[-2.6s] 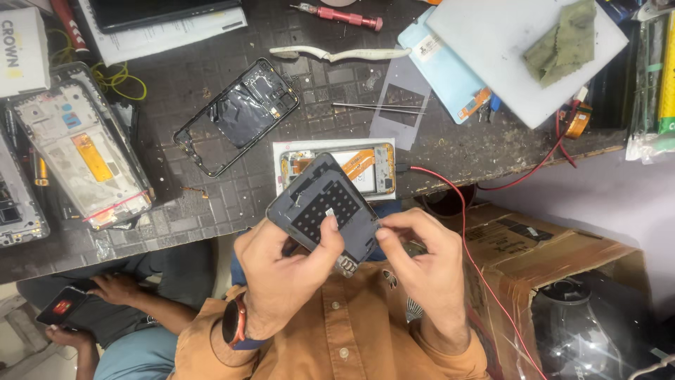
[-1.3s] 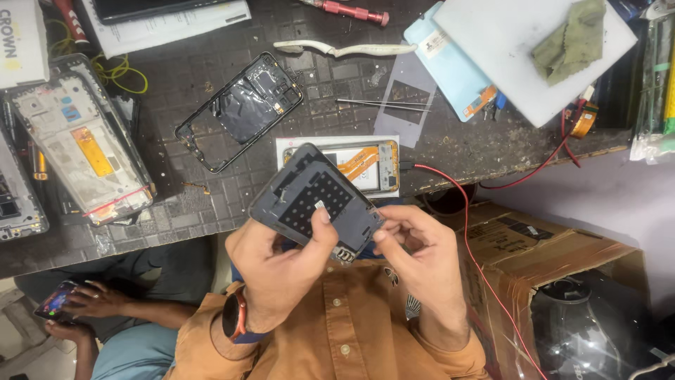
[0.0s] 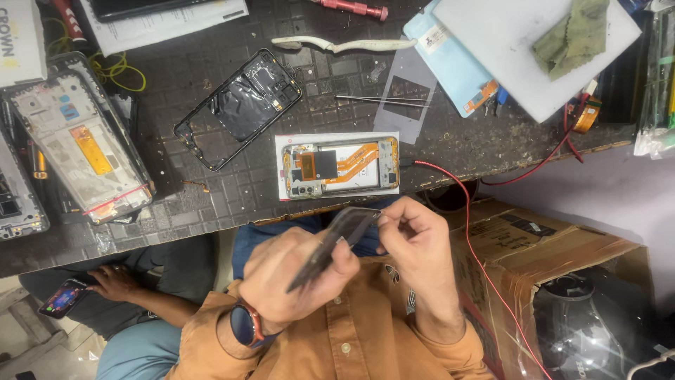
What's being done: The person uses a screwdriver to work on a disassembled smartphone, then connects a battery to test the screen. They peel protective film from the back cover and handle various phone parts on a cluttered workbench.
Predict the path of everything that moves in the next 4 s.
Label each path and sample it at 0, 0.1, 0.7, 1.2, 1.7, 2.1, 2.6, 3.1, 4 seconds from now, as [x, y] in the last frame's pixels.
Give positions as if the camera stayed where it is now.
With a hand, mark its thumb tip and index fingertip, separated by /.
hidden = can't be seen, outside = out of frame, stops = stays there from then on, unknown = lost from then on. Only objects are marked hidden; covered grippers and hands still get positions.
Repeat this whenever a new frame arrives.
grey phone back cover: [332, 245] [340, 257] [299, 212] [309, 214] [305, 213] [323, 238] [343, 258] [311, 234] [358, 218]
left hand: [348, 240]/[328, 233] [351, 245]/[339, 232] [308, 217]/[291, 209] [317, 221]/[297, 205] [316, 219]/[295, 206] [336, 236]/[313, 227] [358, 251]/[336, 240] [328, 225]/[299, 220] [318, 235]/[315, 213]
right hand: [381, 219]/[380, 224] [380, 218]/[381, 226] [404, 326]/[417, 309] [384, 228]/[386, 232] [364, 238]/[369, 240] [370, 236]/[373, 239] [375, 228]/[379, 231] [386, 241]/[388, 248] [423, 222]/[409, 211]

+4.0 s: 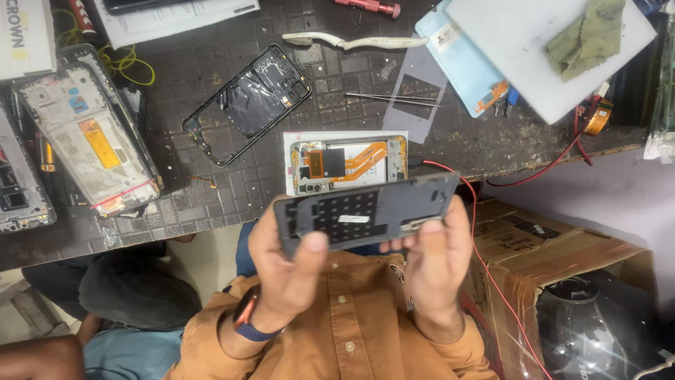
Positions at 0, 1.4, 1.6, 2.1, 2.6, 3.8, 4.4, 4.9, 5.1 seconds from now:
grey phone back cover: [366, 214] [374, 209] [371, 204] [371, 195] [345, 180] [337, 187] [349, 195] [328, 185] [338, 191]
left hand: [325, 231]/[322, 208] [359, 227]/[352, 217] [354, 225]/[341, 222] [355, 221]/[343, 214] [352, 218]/[335, 214] [349, 218]/[321, 229] [356, 226]/[333, 234] [344, 216]/[324, 200] [351, 220]/[325, 222]
right hand: [431, 219]/[417, 208] [454, 191]/[446, 192] outside/[641, 85] outside/[645, 112] [377, 228]/[387, 219] [379, 217]/[381, 212] [379, 215]/[381, 210] [410, 210]/[406, 208] [365, 217]/[377, 214]

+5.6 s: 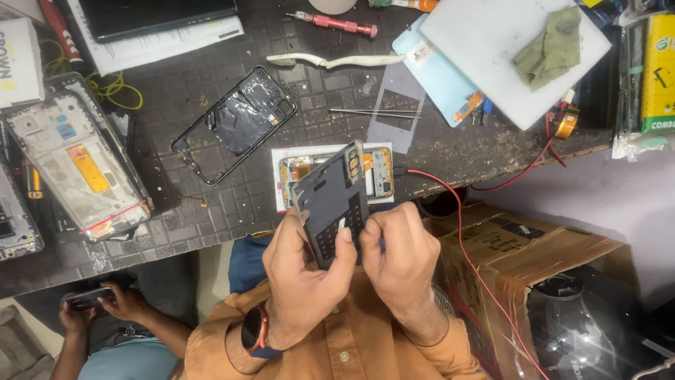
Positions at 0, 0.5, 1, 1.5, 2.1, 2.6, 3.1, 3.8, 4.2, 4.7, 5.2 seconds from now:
grey phone back cover: [332, 204] [310, 197] [314, 211] [302, 213] [275, 186] [252, 200] [261, 203] [291, 207] [303, 220] [312, 220] [293, 214]
left hand: [345, 231]/[321, 233] [333, 228]/[312, 206] [334, 232]/[312, 214] [328, 227]/[298, 209] [307, 209]/[276, 174] [292, 215]/[277, 166] [296, 219]/[290, 179] [313, 226]/[321, 191] [331, 241]/[338, 211] [334, 239]/[320, 206] [319, 228]/[327, 204]
right hand: [371, 219]/[376, 223] [380, 230]/[390, 224] [359, 237]/[363, 235] [353, 266]/[357, 262] [369, 342]/[374, 332] [392, 358]/[397, 338] [611, 325]/[600, 297] [391, 250]/[386, 248] [367, 240]/[374, 237] [362, 245]/[371, 242] [405, 264]/[403, 273]

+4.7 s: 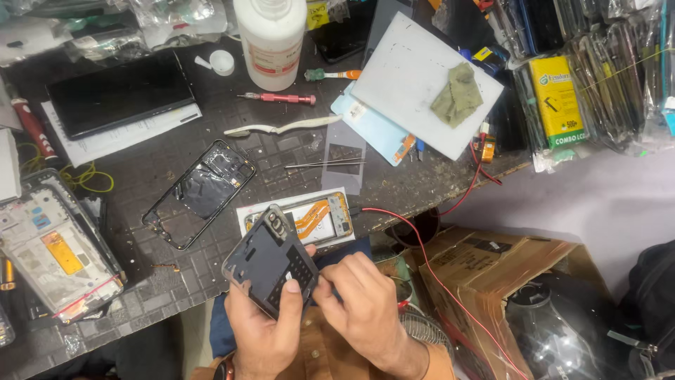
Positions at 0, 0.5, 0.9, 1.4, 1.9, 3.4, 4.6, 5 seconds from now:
grey phone back cover: [271, 266] [252, 263] [260, 260] [264, 262] [266, 260] [290, 248] hidden [285, 250]
black smartphone: [508, 120] [508, 120] [508, 120] [508, 120] [508, 120] [508, 120] [526, 99] [556, 88]
left hand: [292, 280]/[276, 252] [277, 272]/[282, 249] [281, 271]/[282, 249] [291, 278]/[283, 260] [294, 273]/[274, 266] [306, 277]/[298, 251] unknown
right hand: [320, 281]/[326, 276] [359, 291]/[359, 300] [368, 272]/[366, 289] [323, 271]/[327, 261] [326, 267]/[329, 261] [509, 150]/[520, 137] [533, 105]/[547, 99] [564, 95]/[563, 87]

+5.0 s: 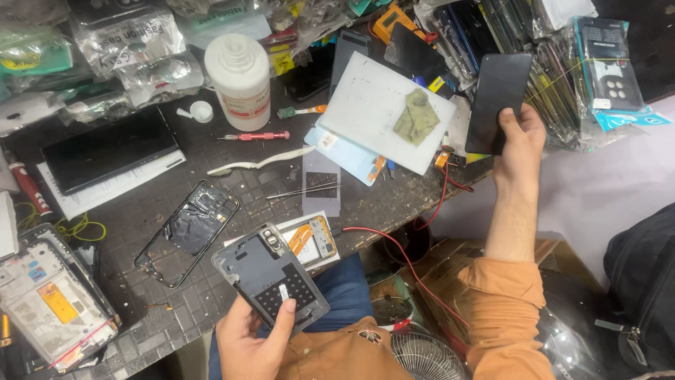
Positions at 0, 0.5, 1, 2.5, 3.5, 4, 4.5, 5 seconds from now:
black smartphone: [498, 103] [498, 103] [483, 113] [475, 122] [526, 23] outside hidden hidden
right hand: [506, 109]/[504, 102] [504, 112]/[505, 101] [494, 119]/[503, 116] [485, 123]/[504, 115] [546, 46]/[540, 22] outside [498, 51]/[436, 53] [316, 279]/[315, 253]

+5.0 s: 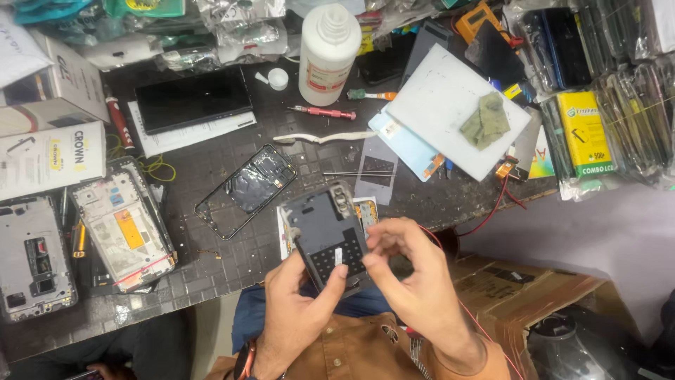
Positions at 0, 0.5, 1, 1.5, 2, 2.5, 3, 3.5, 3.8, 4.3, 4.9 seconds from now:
grey phone back cover: [328, 241] [353, 239] [364, 234] [384, 218] [357, 231] [366, 241] [374, 235] [324, 231] [317, 230] [308, 226] [289, 221]
left hand: [342, 268]/[336, 245] [322, 265]/[304, 232] [294, 258]/[292, 238] [346, 281]/[340, 274] [313, 274]/[306, 274] [199, 341]/[225, 325] [350, 298]/[333, 277] [334, 280]/[319, 285] [328, 276]/[310, 285] [327, 276]/[313, 278] [316, 267]/[303, 275]
right hand: [369, 258]/[373, 232] [384, 245]/[385, 230] [389, 240]/[392, 227] [402, 227]/[410, 215] [381, 240]/[385, 229] [390, 245]/[395, 230] [397, 246]/[405, 230] [352, 276]/[353, 247] [359, 274]/[350, 246] [342, 273]/[349, 258] [356, 348]/[357, 344]

